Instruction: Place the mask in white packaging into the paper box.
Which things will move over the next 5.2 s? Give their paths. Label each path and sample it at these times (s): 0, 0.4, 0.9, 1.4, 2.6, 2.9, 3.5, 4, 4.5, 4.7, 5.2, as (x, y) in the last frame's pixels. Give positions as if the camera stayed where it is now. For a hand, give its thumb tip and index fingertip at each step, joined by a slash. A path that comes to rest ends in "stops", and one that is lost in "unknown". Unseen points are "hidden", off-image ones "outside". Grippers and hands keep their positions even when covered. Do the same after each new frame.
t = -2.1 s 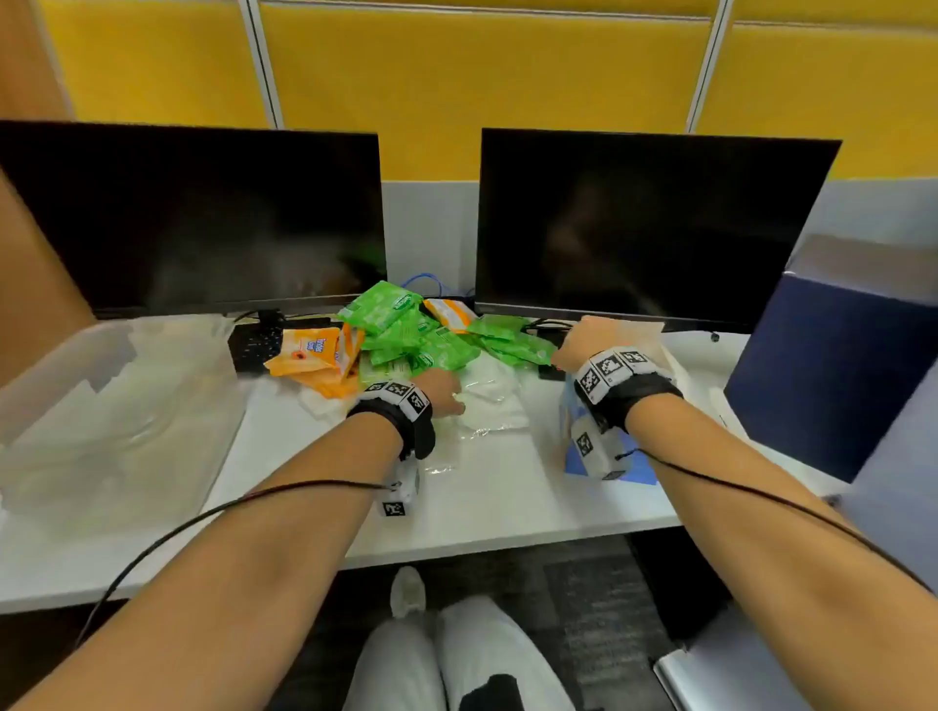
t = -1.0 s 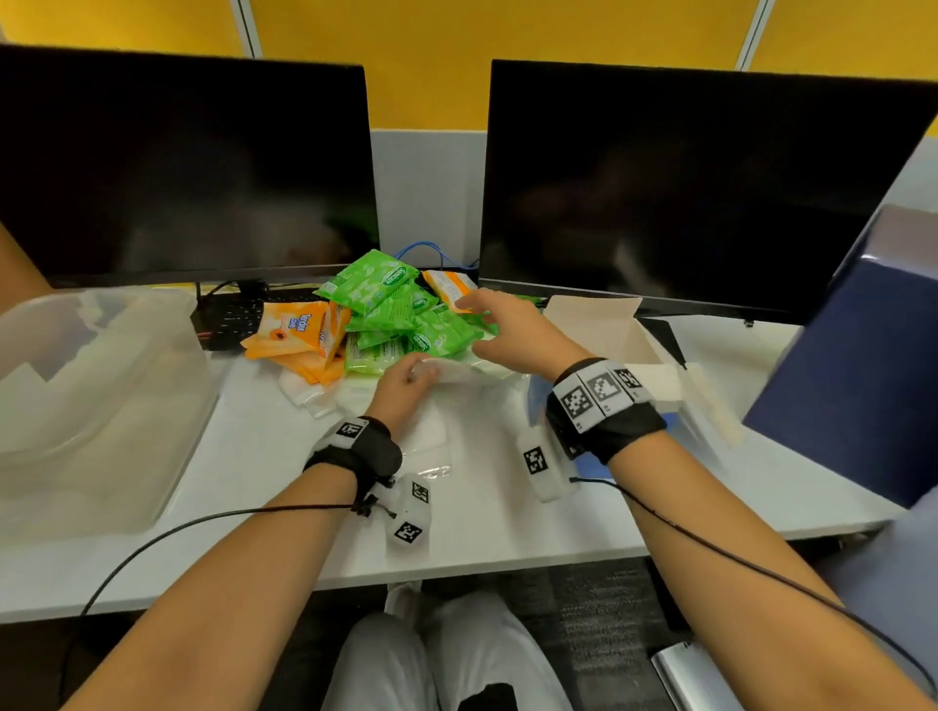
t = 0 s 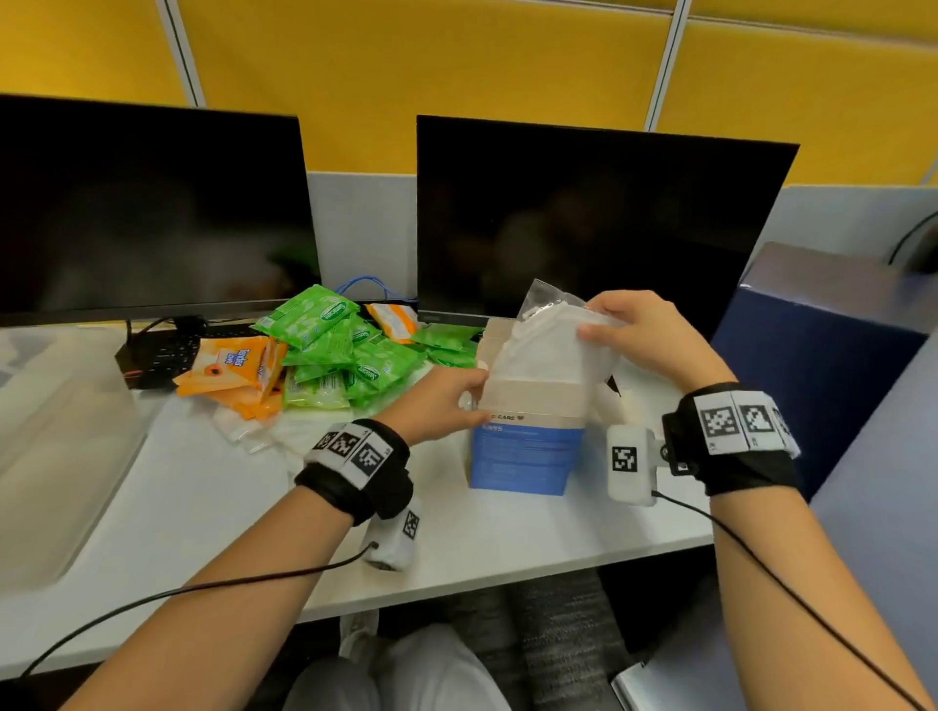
blue and white paper box: (528, 428) (502, 464) (495, 448) (486, 449) (467, 437) (470, 436) (475, 440) (477, 445) (475, 442) stops
white mask in clear wrapper: (545, 344) (495, 380) hidden hidden hidden hidden hidden hidden hidden hidden hidden
white mask in clear wrapper: hidden hidden hidden hidden (353, 299) (407, 275) (472, 293) (464, 392) hidden hidden hidden
white mask in clear wrapper: hidden hidden hidden hidden (375, 480) (375, 480) (375, 480) (375, 480) (375, 480) (375, 480) (374, 500)
left hand: (491, 413)/(490, 400) (407, 372)/(431, 375) (427, 385)/(439, 369) (446, 374)/(441, 354) (268, 268)/(278, 276) (353, 310)/(361, 309) (432, 398)/(402, 351) (428, 401)/(410, 351) (409, 381)/(398, 354) (370, 382)/(371, 387) (399, 492)/(373, 450)
right hand: (580, 325)/(576, 320) (515, 353)/(507, 333) (450, 391)/(457, 385) (444, 390)/(441, 405) (438, 340)/(427, 359) (488, 309)/(446, 321) (493, 312)/(487, 310) (491, 376)/(492, 379) (416, 386)/(434, 414) (392, 385)/(423, 411) (399, 389)/(434, 404)

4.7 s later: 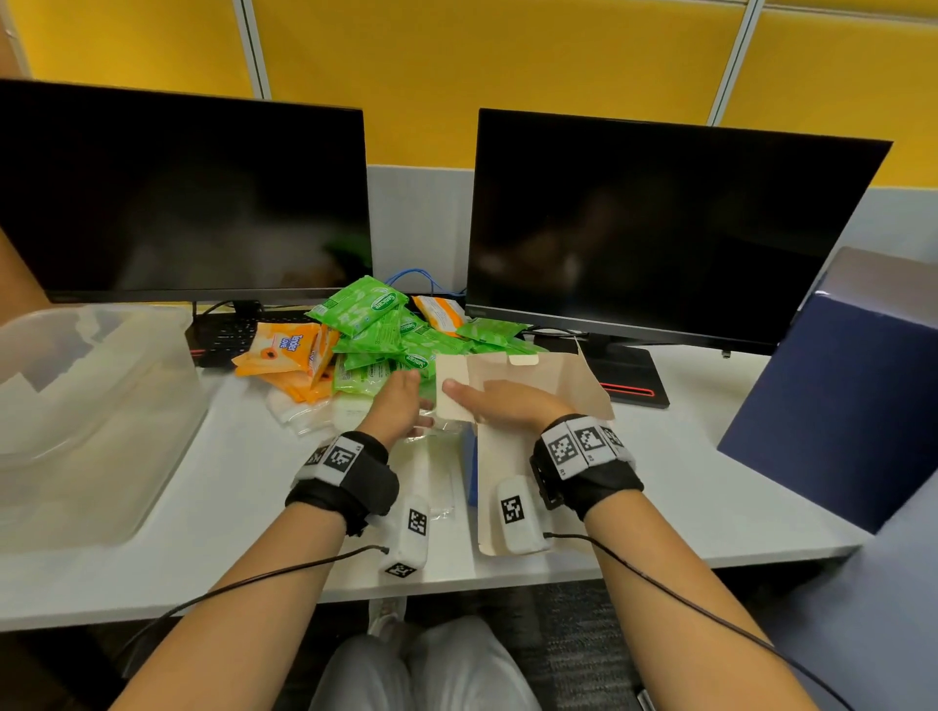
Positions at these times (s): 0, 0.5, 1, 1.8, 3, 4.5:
blue and white paper box: (520, 437) (518, 437) (520, 436) (521, 439) (518, 434) (481, 438)
white mask in clear wrapper: (435, 466) (423, 488) (368, 316) (524, 307) hidden hidden
white mask in clear wrapper: hidden hidden hidden (347, 425) (347, 425) (352, 302)
left hand: (420, 373)/(420, 378) (442, 482)/(418, 440) (319, 302)/(325, 299) (496, 356)/(481, 310) (476, 376)/(472, 352) (326, 306)/(334, 313)
right hand: (445, 376)/(471, 404) (451, 381)/(482, 398) (479, 347)/(476, 378) (537, 321)/(525, 318) (528, 397)/(533, 395) (459, 335)/(443, 374)

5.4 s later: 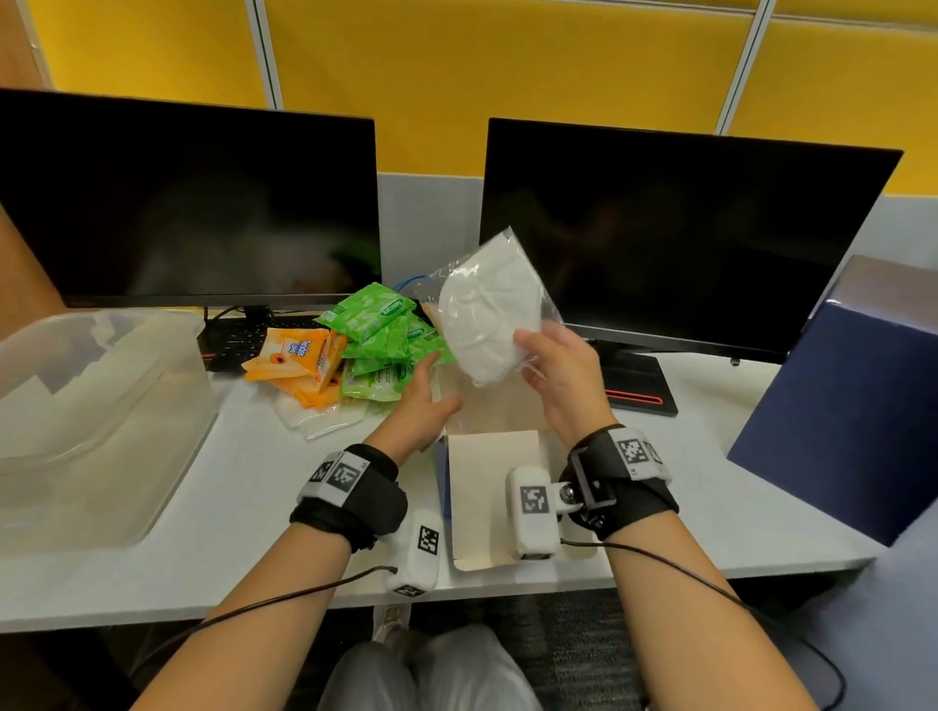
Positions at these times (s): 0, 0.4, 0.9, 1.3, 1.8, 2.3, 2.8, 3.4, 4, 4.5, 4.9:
white mask in clear wrapper: (491, 308) (521, 370) (498, 409) hidden hidden hidden hidden hidden hidden hidden hidden
white mask in clear wrapper: (325, 418) (325, 418) (325, 418) (325, 418) (320, 416) (317, 416) (321, 415) (349, 303) (468, 345) (521, 357) (500, 403)
left hand: (458, 398)/(432, 348) (454, 396)/(451, 358) (451, 396)/(447, 360) (452, 382)/(450, 356) (345, 432)/(328, 413) (330, 433)/(328, 425) (339, 427)/(347, 415) (303, 319)/(303, 314) (463, 373)/(446, 354) (469, 405)/(462, 361) (464, 385)/(459, 364)
right hand: (518, 334)/(516, 318) (544, 324)/(547, 330) (521, 399)/(517, 391) (464, 397)/(468, 411) (421, 393)/(455, 399) (424, 383)/(457, 396) (427, 381)/(461, 396) (445, 356)/(452, 392) (534, 317)/(480, 342) (546, 361)/(544, 349) (512, 418)/(515, 410)

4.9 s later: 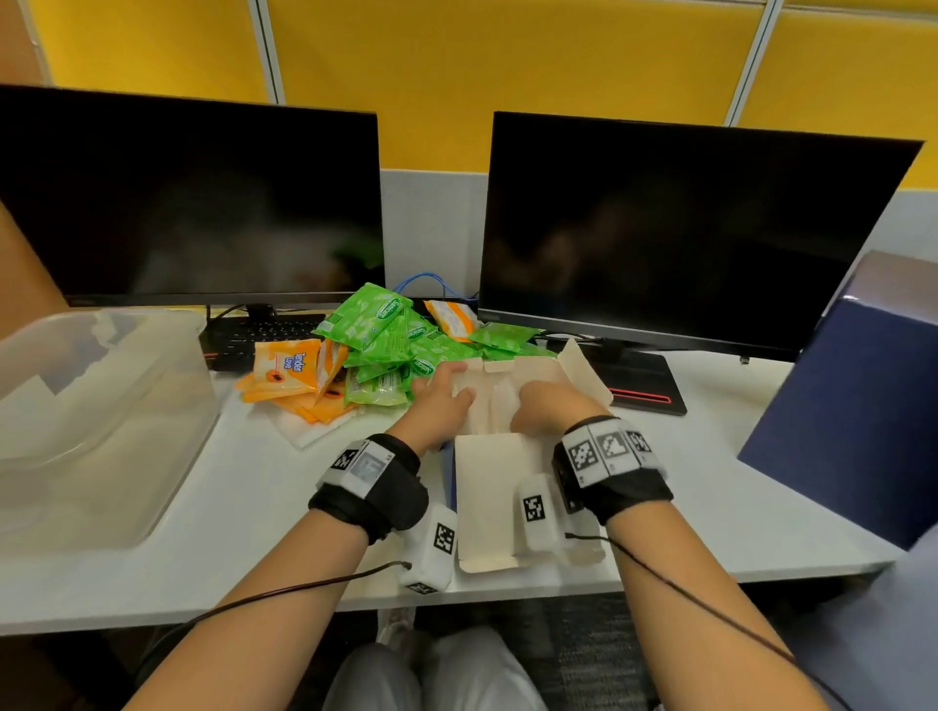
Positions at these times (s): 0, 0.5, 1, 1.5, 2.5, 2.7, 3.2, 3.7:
blue and white paper box: (513, 447) (513, 448) (424, 449) (423, 448) (420, 451) (430, 462) (437, 460) (438, 459)
white mask in clear wrapper: (308, 428) (308, 428) (295, 422) (285, 416) (294, 274) (396, 320) (413, 333) (445, 328)
left hand: (468, 385)/(463, 363) (464, 372)/(448, 348) (344, 382)/(356, 388) (317, 428)/(308, 409) (250, 302)/(259, 289) (364, 325)/(373, 319) (415, 393)/(382, 336) (392, 392)/(378, 331)
right hand: (518, 418)/(521, 409) (488, 428)/(494, 440) (351, 396)/(383, 419) (348, 398)/(381, 411) (350, 387)/(378, 407) (420, 341)/(393, 395) (425, 351)/(432, 347) (478, 335)/(474, 335)

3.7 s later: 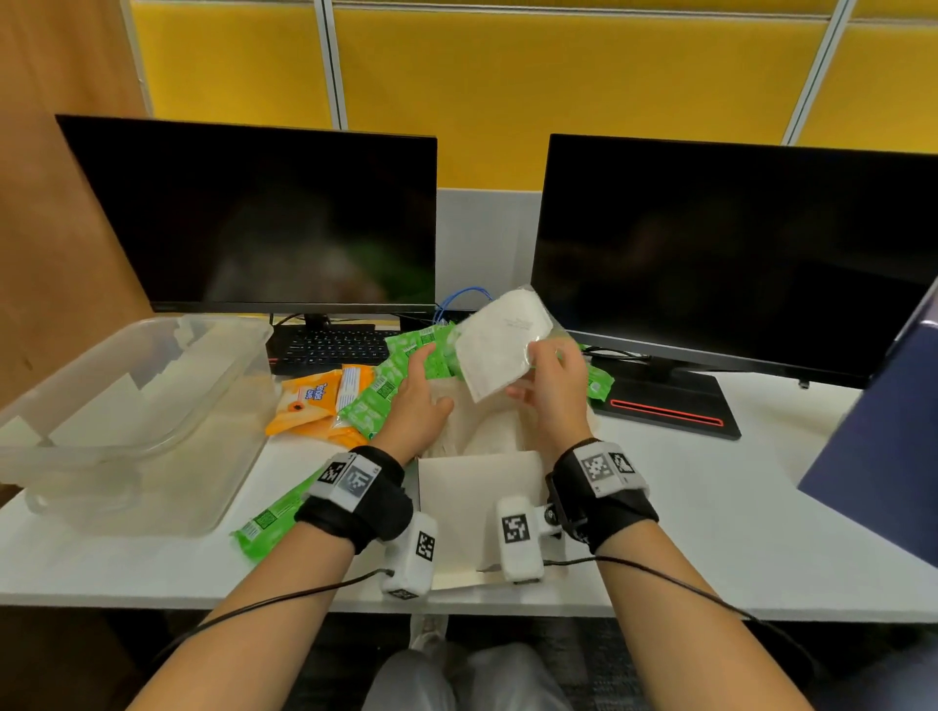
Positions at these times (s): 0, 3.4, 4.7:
blue and white paper box: (488, 469) (505, 467) (513, 477)
left hand: (445, 402)/(433, 342) (476, 421)/(472, 408) (490, 424)/(490, 406)
right hand: (532, 350)/(528, 349) (512, 441)/(516, 437) (514, 457)/(520, 459)

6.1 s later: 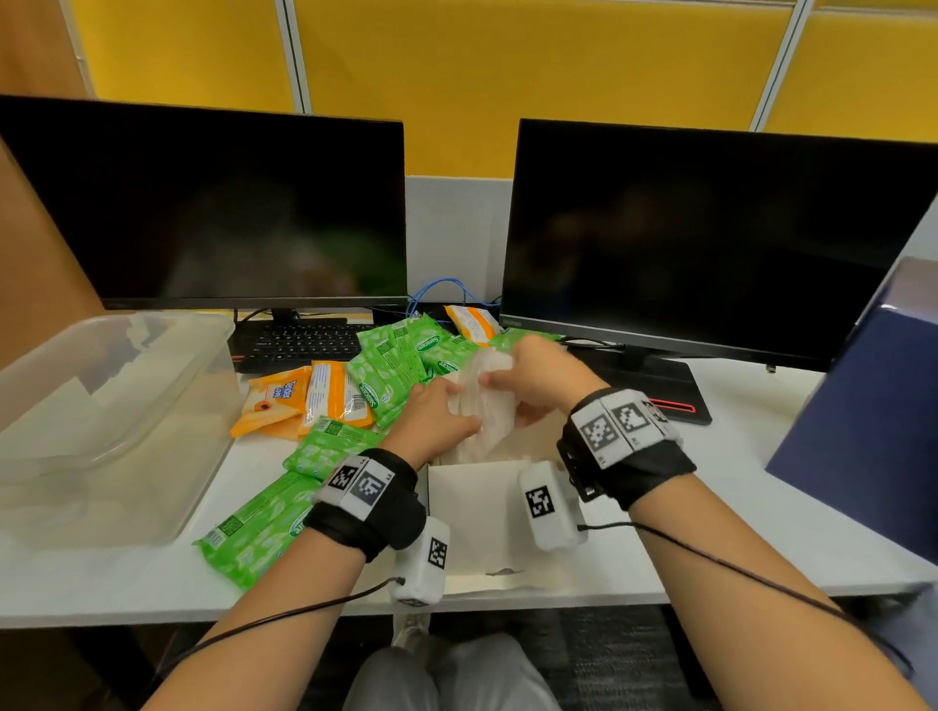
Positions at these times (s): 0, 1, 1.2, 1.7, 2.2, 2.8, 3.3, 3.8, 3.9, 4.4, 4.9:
blue and white paper box: (495, 476) (498, 469) (516, 476) (631, 443) (568, 444) (560, 442) (566, 446) stops
white mask in clear wrapper: (484, 399) (476, 429) hidden hidden hidden hidden hidden hidden hidden hidden hidden
white mask in clear wrapper: hidden hidden hidden (480, 409) (460, 418) (478, 253) (552, 359) (594, 321) (594, 327) (578, 400) (576, 379)
left hand: (476, 421)/(457, 382) (444, 383)/(434, 420) (446, 384)/(476, 446) (541, 417)/(553, 436) (461, 417)/(424, 404) (443, 283)/(450, 272) (550, 381)/(545, 350) (549, 409)/(528, 339) (549, 408)/(532, 350) (547, 407)/(522, 352) (548, 405)/(526, 356)
right hand: (481, 378)/(499, 383) (507, 428)/(514, 425) (461, 389)/(459, 421) (563, 403)/(590, 389) (492, 393)/(529, 393) (535, 345)/(532, 377) (617, 325)/(535, 363) (587, 348)/(584, 335) (599, 338)/(597, 333) (604, 392)/(597, 384) (581, 336)/(575, 323)

